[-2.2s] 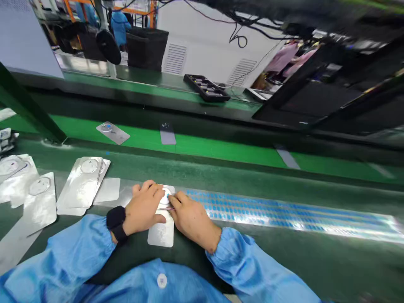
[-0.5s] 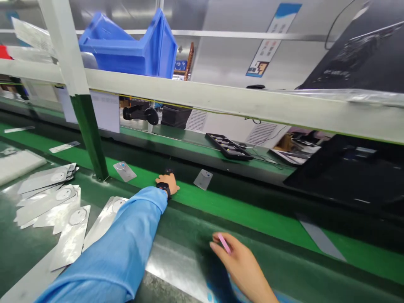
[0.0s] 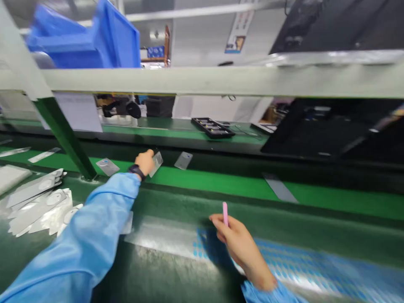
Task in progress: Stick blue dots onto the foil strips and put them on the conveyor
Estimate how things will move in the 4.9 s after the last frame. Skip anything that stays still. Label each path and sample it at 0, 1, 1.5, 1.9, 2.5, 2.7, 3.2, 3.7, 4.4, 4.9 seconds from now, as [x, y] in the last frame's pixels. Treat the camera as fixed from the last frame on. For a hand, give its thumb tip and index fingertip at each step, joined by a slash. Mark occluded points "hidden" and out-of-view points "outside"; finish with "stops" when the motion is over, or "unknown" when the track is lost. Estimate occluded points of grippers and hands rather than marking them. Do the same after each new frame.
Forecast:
pink tweezers: [225, 215] [209, 226] [204, 223] [193, 221] [193, 222] [193, 221] [192, 222] [191, 221] [186, 243] [178, 256]
silver foil panel: [155, 163] [168, 250] [169, 262] [168, 268] [167, 267] [167, 267] [167, 266] stops
blue dot sticker: hidden [195, 246] [190, 244] [179, 242] [179, 242] [179, 242] [178, 242] [178, 241] [177, 242] hidden
left hand: [151, 161]/[152, 158] [171, 255]/[172, 234] [178, 278]/[177, 237] [179, 270]/[176, 238] [179, 270]/[176, 238] [178, 270]/[176, 238] [177, 269]/[175, 240] [176, 268]/[176, 242] [174, 265]/[175, 241] [178, 268]/[173, 242]
right hand: [209, 217]/[208, 219] [195, 227]/[201, 233] [191, 223]/[197, 232] [181, 222]/[184, 231] [182, 223]/[184, 232] [182, 224]/[184, 232] [182, 224]/[183, 232] [182, 225]/[183, 231] [190, 243]/[181, 240] [181, 260]/[177, 247]

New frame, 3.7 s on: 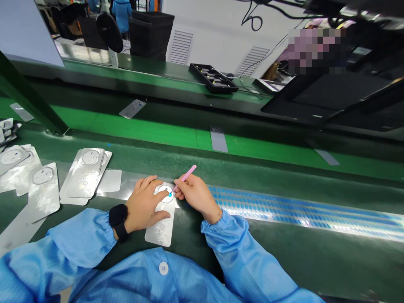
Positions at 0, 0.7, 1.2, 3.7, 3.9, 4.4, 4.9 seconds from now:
pink tweezers: [184, 178] [179, 196] [169, 205] [205, 177] [212, 183] [198, 174] [198, 177]
silver foil panel: [160, 215] [162, 216] [160, 215] [120, 113] stops
silver foil panel: [218, 139] [218, 139] [218, 139] hidden [159, 223] [157, 222] [158, 217]
right hand: [174, 181]/[175, 186] [182, 196]/[173, 194] [172, 208]/[168, 198] [195, 172]/[191, 179] [200, 180]/[198, 183] [186, 175]/[191, 181] [186, 180]/[190, 186]

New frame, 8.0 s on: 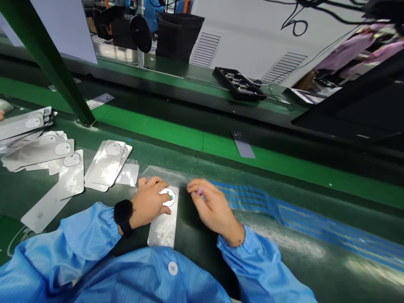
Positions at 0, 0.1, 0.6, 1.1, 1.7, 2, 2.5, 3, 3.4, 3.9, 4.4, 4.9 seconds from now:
pink tweezers: [200, 193] [179, 206] [174, 208] [179, 183] [211, 128] [209, 129] [212, 172] [222, 171] [229, 182] [238, 181] [215, 173] [213, 172]
silver foil panel: [163, 219] [162, 219] [162, 221] [156, 219] [155, 118] stops
silver foil panel: [243, 144] [243, 144] [243, 144] [243, 144] [218, 128] [214, 127] [181, 186] [184, 205] [178, 210] [173, 213] stops
left hand: [171, 212]/[169, 202] [170, 212]/[169, 198] [172, 213]/[167, 193] [169, 200]/[164, 182] [121, 165]/[117, 163] [120, 164]/[115, 163] [175, 169]/[172, 151] [181, 190]/[189, 176] [175, 197]/[185, 186] [175, 201]/[184, 191] [176, 205]/[186, 193] [177, 210]/[181, 190]
right hand: [189, 191]/[184, 195] [183, 203]/[175, 201] [174, 209]/[169, 201] [176, 188]/[177, 182] [203, 138]/[209, 135] [211, 133]/[212, 132] [204, 182]/[199, 180] [214, 169]/[210, 174] [210, 179]/[210, 182] [225, 176]/[224, 181] [199, 173]/[203, 177] [200, 171]/[203, 178]

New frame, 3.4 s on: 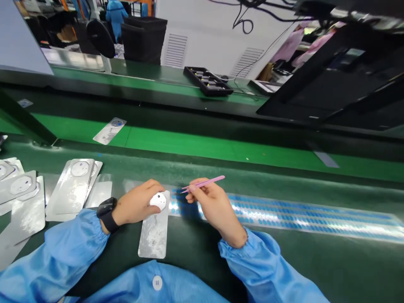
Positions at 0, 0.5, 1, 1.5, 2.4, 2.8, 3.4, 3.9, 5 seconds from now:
pink tweezers: [204, 183] [213, 180] [193, 175] [191, 175] [183, 190] [183, 190] [182, 191] [177, 210] [178, 194]
silver foil panel: [155, 226] [149, 226] [150, 227] [150, 230] [149, 229] [148, 229] [150, 229] [149, 233] [142, 240]
blue dot sticker: hidden hidden hidden [175, 189] [165, 209] [165, 208] [166, 207] [164, 207] hidden
left hand: [157, 207]/[166, 194] [157, 212]/[165, 199] [159, 216]/[168, 200] [161, 221]/[162, 199] [160, 226]/[163, 203] [160, 226]/[162, 204] [159, 224]/[163, 212] [160, 223]/[162, 210] [162, 208]/[161, 196]
right hand: [185, 184]/[188, 185] [200, 178]/[202, 182] [177, 177]/[183, 180] [177, 176]/[183, 181] [167, 193]/[173, 198] [168, 194]/[172, 199] [169, 194]/[171, 199] [178, 209]/[170, 208] [167, 196]/[167, 182]

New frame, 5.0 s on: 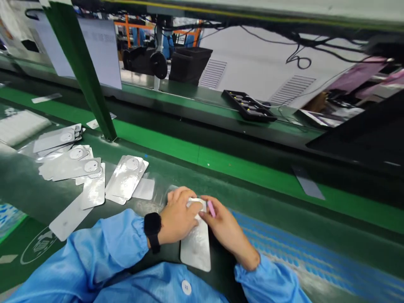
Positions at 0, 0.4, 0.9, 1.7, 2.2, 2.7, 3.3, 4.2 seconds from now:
pink tweezers: [211, 209] [221, 154] [234, 196] [222, 196] [219, 196] [215, 199] stops
silver foil panel: [196, 236] [204, 150] stops
silver foil panel: [126, 178] [127, 176] [112, 163] [182, 222] [184, 232] [184, 235] [183, 233] [181, 233]
left hand: [194, 218]/[195, 206] [131, 170]/[121, 165] [111, 154]/[108, 142] [181, 211]/[185, 199] [189, 231]/[191, 210] [189, 233]/[191, 212] stops
right hand: [200, 208]/[199, 195] [210, 159]/[212, 157] [227, 194]/[218, 195] [209, 196]/[212, 200] [207, 196]/[209, 202] [202, 197]/[205, 203] stops

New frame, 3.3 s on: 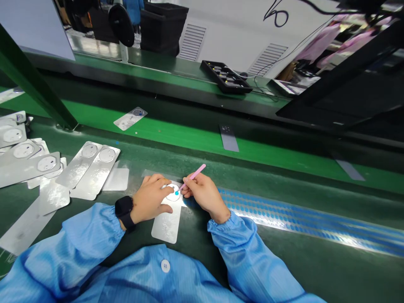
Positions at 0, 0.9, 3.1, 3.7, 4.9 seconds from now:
pink tweezers: [193, 176] [193, 176] [195, 129] [190, 118] [202, 178]
silver foil panel: [167, 213] [166, 213] [145, 123] stops
silver foil panel: [229, 138] [229, 138] [187, 128] [186, 118] [163, 211]
left hand: [170, 212]/[173, 194] [170, 211]/[174, 195] [162, 192]/[168, 185] [160, 177]/[163, 170] [167, 202]/[180, 186]
right hand: [181, 178]/[183, 182] [180, 179]/[183, 182] [187, 134]/[193, 131] [190, 125]/[188, 128] [188, 178]/[192, 181]

